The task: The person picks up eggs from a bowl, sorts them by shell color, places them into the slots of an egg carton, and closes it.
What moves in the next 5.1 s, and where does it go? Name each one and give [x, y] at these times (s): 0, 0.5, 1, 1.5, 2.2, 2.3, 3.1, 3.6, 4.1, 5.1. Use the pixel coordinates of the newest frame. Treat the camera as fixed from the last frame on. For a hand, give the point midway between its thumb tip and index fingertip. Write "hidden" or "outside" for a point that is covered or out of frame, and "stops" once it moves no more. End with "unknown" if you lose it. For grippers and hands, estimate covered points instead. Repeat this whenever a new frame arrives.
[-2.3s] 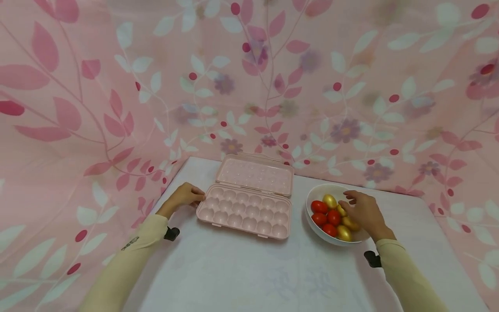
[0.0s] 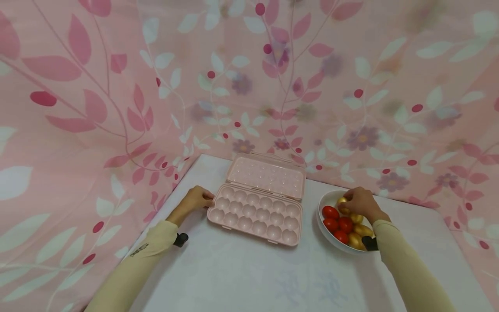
gold egg: [343, 205] [328, 185] [276, 177] [248, 182] [231, 188] [231, 188] [228, 192] stops
right hand: [340, 204] [325, 183] [272, 175] [245, 180] [227, 189] [226, 189] [235, 186] [291, 184] [340, 199] [355, 216]

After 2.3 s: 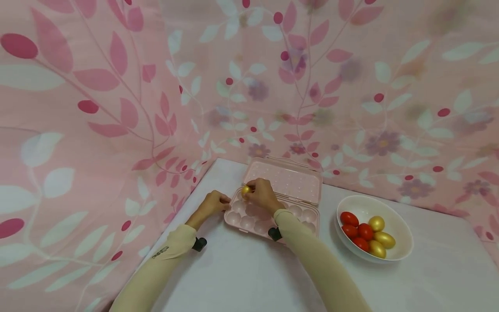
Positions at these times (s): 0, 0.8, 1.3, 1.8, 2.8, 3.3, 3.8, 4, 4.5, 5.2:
gold egg: [377, 224] [377, 224] [377, 224] [377, 224] [377, 224] [376, 224] [373, 215] [364, 207] [337, 188] [278, 187]
right hand: [243, 192] [251, 189] [307, 188] [358, 205] [375, 223] [374, 224] [369, 212] [361, 205] [335, 186] [275, 189]

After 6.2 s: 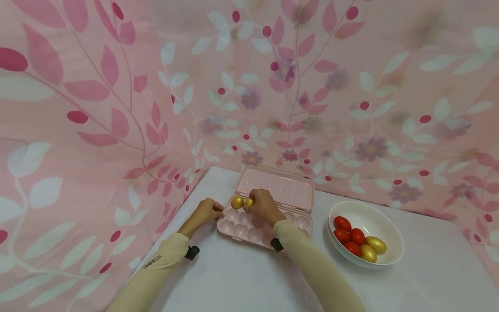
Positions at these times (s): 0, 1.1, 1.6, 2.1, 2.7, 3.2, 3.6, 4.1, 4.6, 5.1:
gold egg: [376, 245] [376, 245] [376, 245] [376, 245] [374, 241] [373, 241] [371, 233] [354, 212] [323, 197] [283, 194]
right hand: [246, 204] [286, 196] [334, 207] [362, 228] [370, 242] [369, 242] [368, 235] [349, 214] [318, 196] [279, 195]

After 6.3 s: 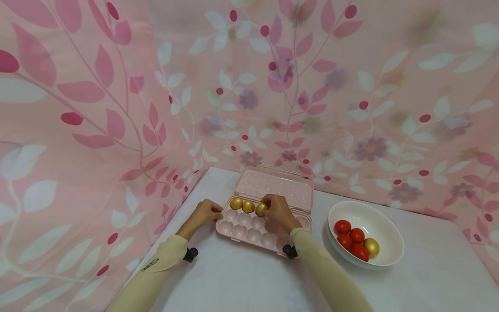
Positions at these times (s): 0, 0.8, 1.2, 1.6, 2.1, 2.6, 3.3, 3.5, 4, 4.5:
gold egg: [371, 247] [371, 247] [371, 247] [371, 247] [371, 247] [371, 248] [369, 230] [361, 223] [331, 207] [294, 207]
right hand: [258, 208] [273, 206] [306, 206] [342, 219] [366, 241] [368, 244] [366, 232] [358, 225] [326, 207] [289, 207]

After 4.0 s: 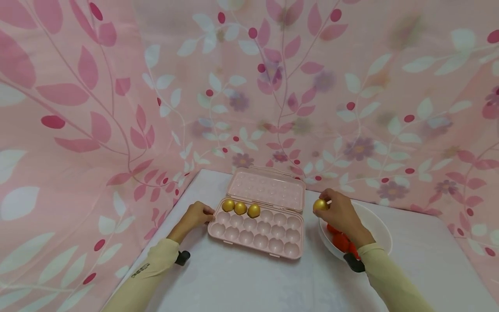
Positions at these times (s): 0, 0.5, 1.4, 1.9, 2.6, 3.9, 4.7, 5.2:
gold egg: [320, 206] [285, 207] [267, 211] stops
right hand: [316, 206] [281, 208] [263, 212] [262, 214] [269, 214] [330, 221] [330, 231] [330, 227]

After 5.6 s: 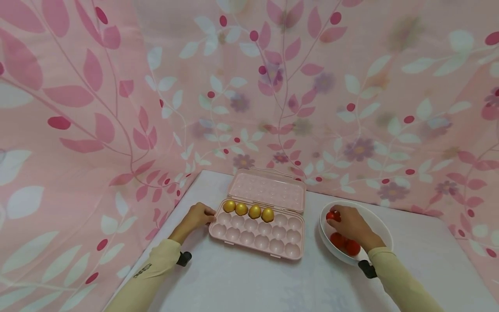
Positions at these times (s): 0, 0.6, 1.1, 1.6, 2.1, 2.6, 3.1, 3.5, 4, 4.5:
red egg: [333, 216] [315, 201] [281, 199] [252, 204] [232, 210] [229, 212] [227, 215] [225, 216] stops
right hand: [327, 219] [309, 202] [275, 201] [244, 205] [226, 212] [222, 215] [219, 218] [217, 219] [221, 219] [265, 211]

